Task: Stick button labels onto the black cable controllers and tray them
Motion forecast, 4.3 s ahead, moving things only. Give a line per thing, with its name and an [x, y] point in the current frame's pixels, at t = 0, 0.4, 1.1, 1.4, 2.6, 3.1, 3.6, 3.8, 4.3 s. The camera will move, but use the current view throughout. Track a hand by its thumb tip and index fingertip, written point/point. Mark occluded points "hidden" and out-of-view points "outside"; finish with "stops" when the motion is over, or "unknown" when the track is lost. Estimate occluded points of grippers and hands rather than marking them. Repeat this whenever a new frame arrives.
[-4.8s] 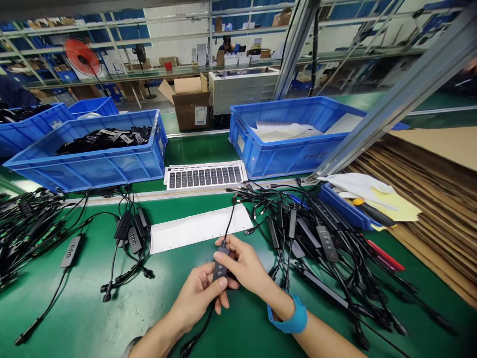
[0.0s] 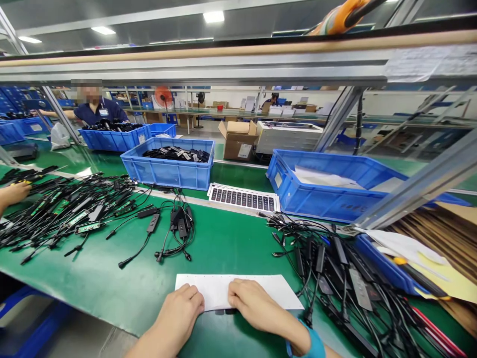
white sheet of black button labels: [235, 292] [232, 287] [233, 282] [231, 284] [221, 272] [233, 277] [227, 273] [218, 282] [211, 281]
left hand: [196, 301]/[200, 312] [194, 298]/[200, 304] [187, 299]/[191, 310] [187, 296]/[190, 305] [195, 300]/[197, 296] [188, 294]/[194, 292] [191, 285]/[192, 286] [203, 294]/[208, 289] [210, 288]/[209, 295]
right hand: [233, 297]/[232, 308] [217, 299]/[214, 307] [217, 292]/[215, 300] [211, 299]/[207, 301] unknown

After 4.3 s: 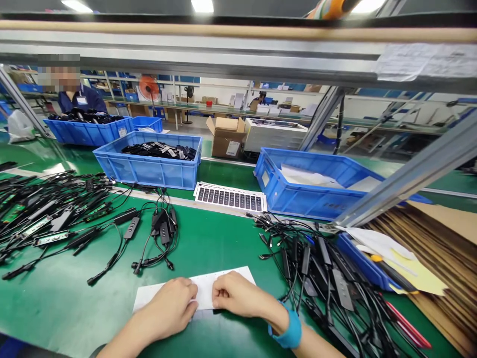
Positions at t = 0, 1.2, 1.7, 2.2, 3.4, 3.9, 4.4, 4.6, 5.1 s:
white sheet of black button labels: [195, 293] [206, 286] [205, 285] [204, 293] [187, 294] [201, 269] [215, 239] [215, 208] [215, 208]
black cable controller: hidden hidden hidden hidden hidden hidden hidden [159, 221] [144, 201]
black button label: hidden hidden hidden hidden hidden [269, 267] [321, 230] [315, 234] [267, 230]
left hand: [193, 302]/[193, 310] [213, 309]/[206, 297] [214, 308]/[207, 297] [213, 309]/[209, 298] [220, 290]/[218, 289] [163, 269]/[163, 250] [180, 245]/[174, 235] [183, 226]/[178, 214] [150, 202]/[150, 209]

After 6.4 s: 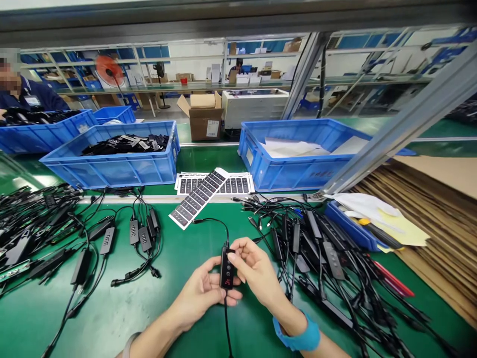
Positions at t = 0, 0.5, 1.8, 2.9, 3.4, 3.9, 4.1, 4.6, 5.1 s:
white sheet of black button labels: [199, 198] [199, 198] [199, 198] [197, 198] [204, 207] stops
black cable controller: [226, 268] [226, 269] [227, 265] [299, 224] hidden hidden hidden hidden hidden
black cable controller: hidden hidden hidden hidden hidden hidden [131, 233] [131, 213] [219, 257]
black button label: hidden hidden hidden hidden [232, 194] [239, 177] [238, 199] [232, 231] [239, 250]
left hand: [234, 292]/[230, 261] [235, 291]/[231, 262] [238, 290]/[237, 276] [210, 235]/[207, 215] [195, 235]/[197, 222] [187, 233]/[187, 225] [158, 228]/[153, 221] [137, 215]/[138, 212] [232, 273]/[223, 248]
right hand: [229, 252]/[231, 253] [228, 252]/[230, 252] [216, 276]/[219, 244] [302, 211]/[294, 197] [232, 186]/[229, 185] [247, 167]/[247, 174] [249, 191]/[249, 193] [240, 227]/[240, 228] [247, 238]/[245, 241]

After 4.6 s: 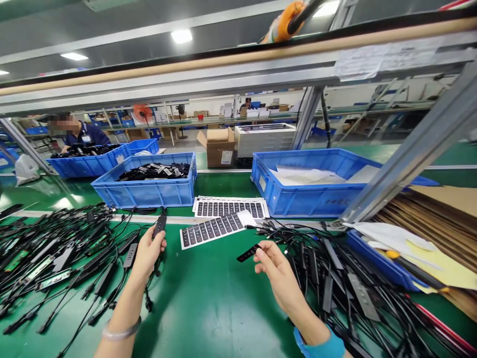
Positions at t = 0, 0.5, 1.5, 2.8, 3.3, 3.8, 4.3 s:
black cable controller: [160, 229] [238, 278] [245, 282] [245, 283] [245, 285] [246, 285] [249, 282]
black button label: [249, 253] [257, 271] [250, 284] stops
left hand: [165, 231]/[165, 228] [251, 293]/[241, 270] [256, 305]/[248, 269] [255, 303]/[248, 268] [254, 301]/[247, 274] [255, 303]/[246, 275] [258, 305]/[260, 305]
right hand: [257, 248]/[257, 250] [263, 259]/[262, 263] [246, 269]/[252, 272] [246, 272]/[251, 272] [246, 276]/[248, 274] [245, 275]/[248, 271] [236, 290]/[239, 269]

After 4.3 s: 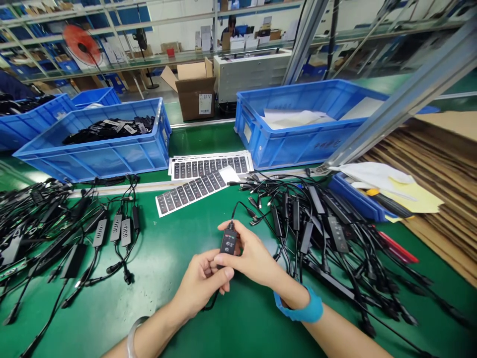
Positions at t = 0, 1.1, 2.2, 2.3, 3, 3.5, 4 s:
white sheet of black button labels: [197, 190] [192, 195] [195, 204] stops
black cable controller: [228, 245] [361, 163] hidden hidden hidden hidden hidden
black cable controller: [136, 218] [136, 218] [122, 228] [121, 225] [199, 228] [219, 243] [220, 245]
black button label: hidden hidden [232, 207] [229, 211] [231, 224] [224, 245] [223, 247]
left hand: [237, 268]/[240, 263] [197, 221]/[191, 203] [134, 222]/[129, 220] [135, 222]/[128, 220] [210, 239]/[210, 227] [232, 267]/[232, 239] [230, 266]/[232, 238]
right hand: [214, 256]/[218, 233] [351, 166]/[348, 144] [240, 204]/[248, 201] [236, 209]/[242, 206] [241, 217]/[241, 214] [220, 234]/[222, 229] [220, 235]/[220, 230]

